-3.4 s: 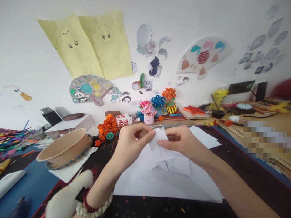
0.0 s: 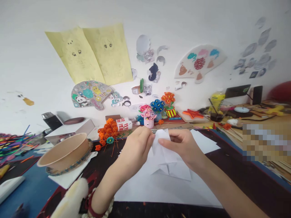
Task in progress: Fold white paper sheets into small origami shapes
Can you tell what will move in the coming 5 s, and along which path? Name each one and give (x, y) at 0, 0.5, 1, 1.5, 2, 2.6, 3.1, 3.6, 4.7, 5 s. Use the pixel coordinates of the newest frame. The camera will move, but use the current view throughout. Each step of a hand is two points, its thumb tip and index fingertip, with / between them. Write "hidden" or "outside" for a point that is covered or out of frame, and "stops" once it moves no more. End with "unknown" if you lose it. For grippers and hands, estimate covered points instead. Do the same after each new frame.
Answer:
folded white origami paper: (163, 150) (165, 149) (165, 150) (159, 119) (168, 123) (161, 134) (159, 130) (154, 127) stops
left hand: (153, 135)/(149, 145) (154, 134)/(150, 146) (155, 132)/(153, 138) (152, 129)/(146, 134) (155, 138)/(159, 129) (162, 147)/(170, 149) (162, 144)/(165, 147) (157, 141)/(158, 145) (153, 141)/(153, 145) (151, 140)/(153, 145)
right hand: (158, 141)/(158, 142) (160, 141)/(157, 139) (158, 143)/(158, 145) (173, 128)/(158, 126) (169, 128)/(169, 137) (164, 138)/(165, 149) (162, 136)/(164, 146) (161, 137)/(163, 147) (155, 145)/(155, 146) (154, 145)/(156, 146)

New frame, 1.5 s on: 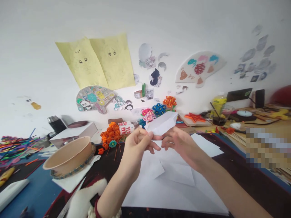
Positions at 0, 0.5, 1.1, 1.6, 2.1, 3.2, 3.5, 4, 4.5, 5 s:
folded white origami paper: (162, 124) (170, 127) (164, 138) (161, 134) (156, 131) (155, 131) (154, 130) (155, 129) (157, 127) (155, 130)
left hand: (155, 132)/(149, 138) (158, 141)/(161, 133) (165, 151)/(173, 153) (164, 147)/(168, 151) (160, 145)/(161, 148) (156, 144)/(156, 148) (154, 144)/(156, 148) (157, 143)/(160, 147) (157, 143)/(160, 143) (157, 142)/(157, 147)
right hand: (175, 132)/(161, 130) (172, 132)/(172, 141) (167, 142)/(168, 153) (165, 140)/(167, 150) (163, 141)/(166, 150) (158, 149)/(158, 149) (157, 149)/(159, 150) (161, 145)/(160, 145) (163, 142)/(161, 144) (162, 141)/(161, 147)

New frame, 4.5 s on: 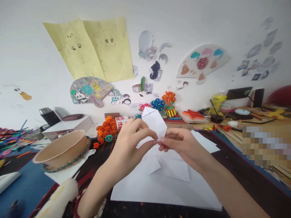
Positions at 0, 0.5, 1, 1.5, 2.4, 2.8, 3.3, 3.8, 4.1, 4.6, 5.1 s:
folded white origami paper: (155, 122) (152, 126) (155, 123) (153, 125) (161, 120) (161, 123) (162, 123) (162, 119) stops
left hand: (154, 139)/(158, 139) (155, 138)/(154, 144) (154, 137)/(158, 136) (157, 142)/(159, 145) (161, 135)/(157, 136) (161, 139)/(159, 138) (162, 137)/(158, 138) (159, 132)/(157, 140) (158, 132)/(155, 143) (156, 132)/(155, 144) (159, 132)/(159, 138)

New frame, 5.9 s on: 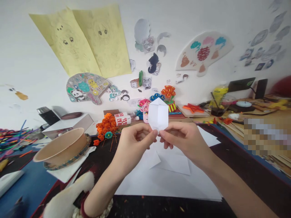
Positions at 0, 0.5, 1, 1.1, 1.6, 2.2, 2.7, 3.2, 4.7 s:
right hand: (159, 132)/(159, 139) (160, 132)/(160, 139) (159, 133)/(159, 139) (158, 134)/(156, 139) (158, 136)/(157, 138) (158, 135)/(158, 138) (160, 133)/(158, 139) (159, 136)/(157, 140) (158, 141)/(157, 144)

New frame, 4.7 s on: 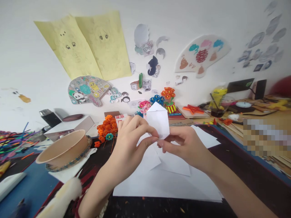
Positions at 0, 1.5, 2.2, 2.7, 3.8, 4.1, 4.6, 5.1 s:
left hand: (155, 136)/(157, 139) (160, 134)/(155, 145) (159, 135)/(154, 147) (161, 135)/(158, 141) (161, 137)/(157, 142) (160, 136)/(155, 142) (159, 134)/(158, 140) (158, 132)/(155, 140)
right hand: (158, 142)/(157, 145) (157, 143)/(153, 146) (158, 140)/(156, 147) (160, 138)/(157, 143) (160, 134)/(159, 147) (160, 134)/(159, 146) (159, 137)/(156, 140) (159, 137)/(157, 139)

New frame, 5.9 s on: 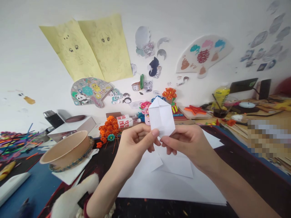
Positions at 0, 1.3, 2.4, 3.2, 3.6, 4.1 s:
folded white origami paper: (161, 118) (157, 119) (158, 121) (164, 118) (167, 116) (169, 116)
left hand: (161, 132)/(159, 140) (160, 135)/(156, 143) (163, 137)/(160, 141) (162, 133)/(160, 143) (166, 136)/(163, 143) (168, 137)/(167, 148)
right hand: (161, 139)/(160, 142) (160, 138)/(161, 146) (159, 139)/(158, 143) (163, 136)/(164, 141) (164, 134)/(164, 138) (165, 133)/(167, 140)

